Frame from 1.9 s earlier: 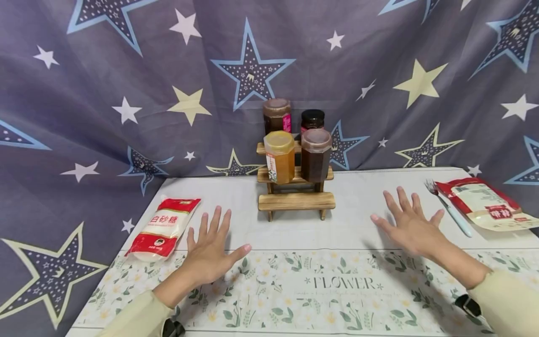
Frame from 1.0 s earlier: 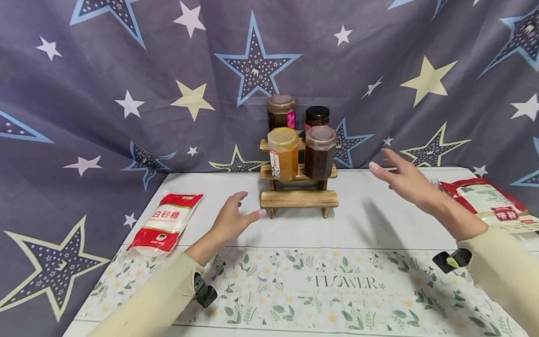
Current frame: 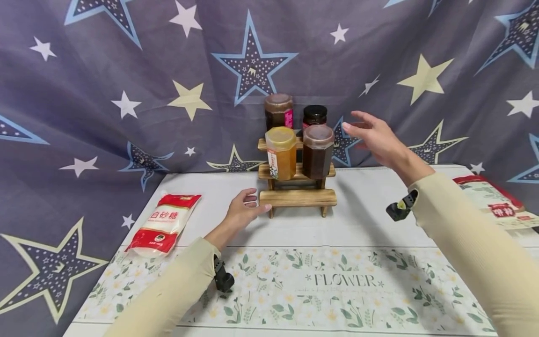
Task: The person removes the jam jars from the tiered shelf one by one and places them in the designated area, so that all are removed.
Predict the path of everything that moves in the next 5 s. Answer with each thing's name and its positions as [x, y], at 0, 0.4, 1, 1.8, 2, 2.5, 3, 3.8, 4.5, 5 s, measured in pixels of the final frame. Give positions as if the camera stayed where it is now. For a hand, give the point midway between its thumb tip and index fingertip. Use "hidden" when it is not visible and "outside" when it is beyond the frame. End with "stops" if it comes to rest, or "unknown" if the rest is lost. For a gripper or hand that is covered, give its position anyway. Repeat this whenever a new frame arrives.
small black-lidded jar with pink label: [314, 117] [314, 117] [314, 117] [314, 117] [315, 118] [314, 116] [341, 117] [373, 152] [369, 177] [366, 182]
right hand: [340, 118] [326, 112] [316, 107] [305, 108] [305, 111] [306, 113] [330, 106] [362, 140] [358, 168] [356, 174]

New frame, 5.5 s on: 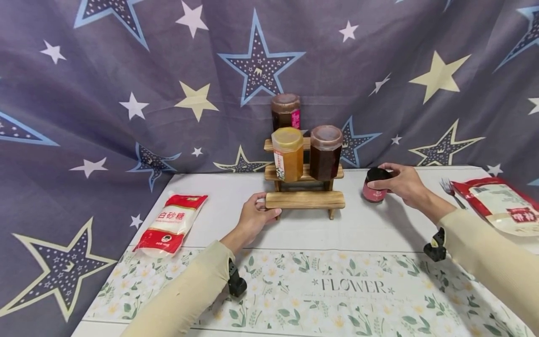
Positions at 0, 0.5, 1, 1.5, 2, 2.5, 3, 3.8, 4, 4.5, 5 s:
dark jam jar with magenta label: [286, 113] [286, 113] [286, 113] [286, 113] [286, 113] [286, 113] [286, 113] [285, 113] [285, 112] [286, 111] [305, 97]
right hand: [366, 176] [367, 175] [371, 143] [361, 121] [335, 108] [308, 101] [287, 105] [279, 105] [280, 105] [280, 104] [300, 78]

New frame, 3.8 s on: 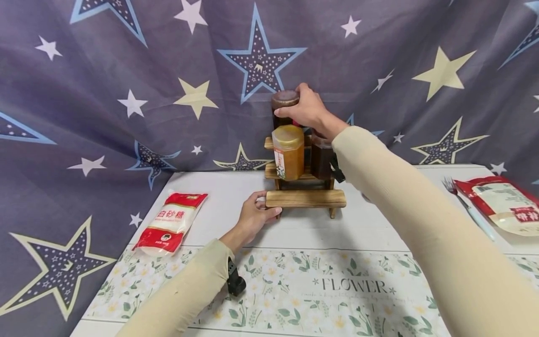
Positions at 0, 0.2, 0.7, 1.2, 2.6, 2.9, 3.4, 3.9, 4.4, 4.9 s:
dark jam jar with magenta label: [286, 110] [286, 110] [287, 108] [307, 94] [405, 114] [420, 137] [420, 164] [417, 177] stops
right hand: [280, 103] [280, 103] [280, 101] [301, 75] [406, 100] [421, 123] [419, 151] [415, 164] stops

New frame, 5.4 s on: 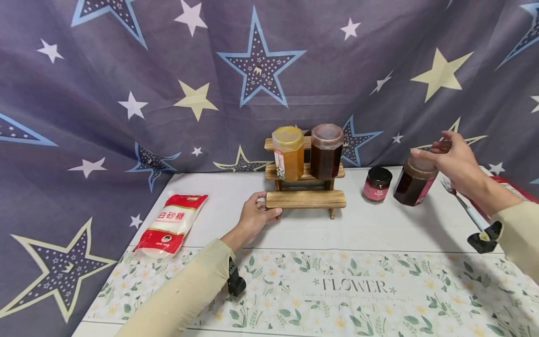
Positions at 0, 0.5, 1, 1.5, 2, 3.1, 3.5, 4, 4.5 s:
dark brown jam jar with clear lid: [326, 152] [326, 152] [326, 152] [326, 152] [326, 152] [351, 158] [372, 171] [386, 187] [394, 201]
right hand: [419, 140] [391, 134] [353, 136] [330, 137] [316, 139] [341, 143] [363, 153] [377, 172] [384, 187]

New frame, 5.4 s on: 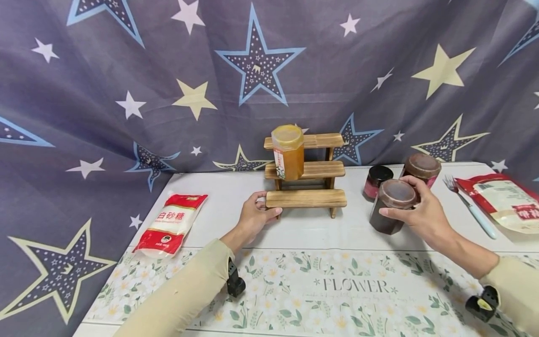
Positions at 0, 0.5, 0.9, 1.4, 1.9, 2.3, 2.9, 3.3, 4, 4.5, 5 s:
yellow jam jar: [288, 153] [288, 153] [288, 153] [288, 153] [288, 153] [288, 152] [288, 152] [293, 157] [352, 161] [427, 150] [460, 174]
right hand: [383, 194] [387, 193] [390, 175] [352, 148] [302, 146] [279, 138] [276, 138] [282, 142] [341, 146] [421, 134] [453, 156]

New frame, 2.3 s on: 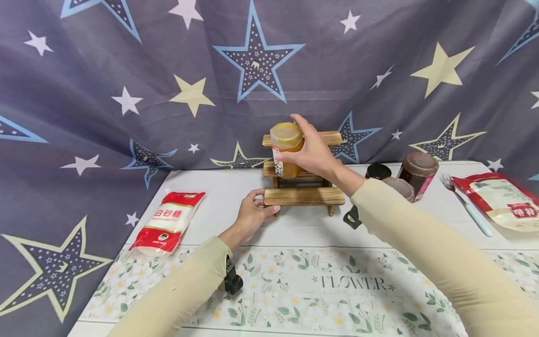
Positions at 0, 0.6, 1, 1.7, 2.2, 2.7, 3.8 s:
yellow jam jar: [286, 150] [286, 150] [291, 155] [351, 159] [426, 149] [457, 172] [433, 204]
right hand: [278, 136] [275, 136] [281, 140] [341, 144] [420, 132] [452, 155] [428, 190]

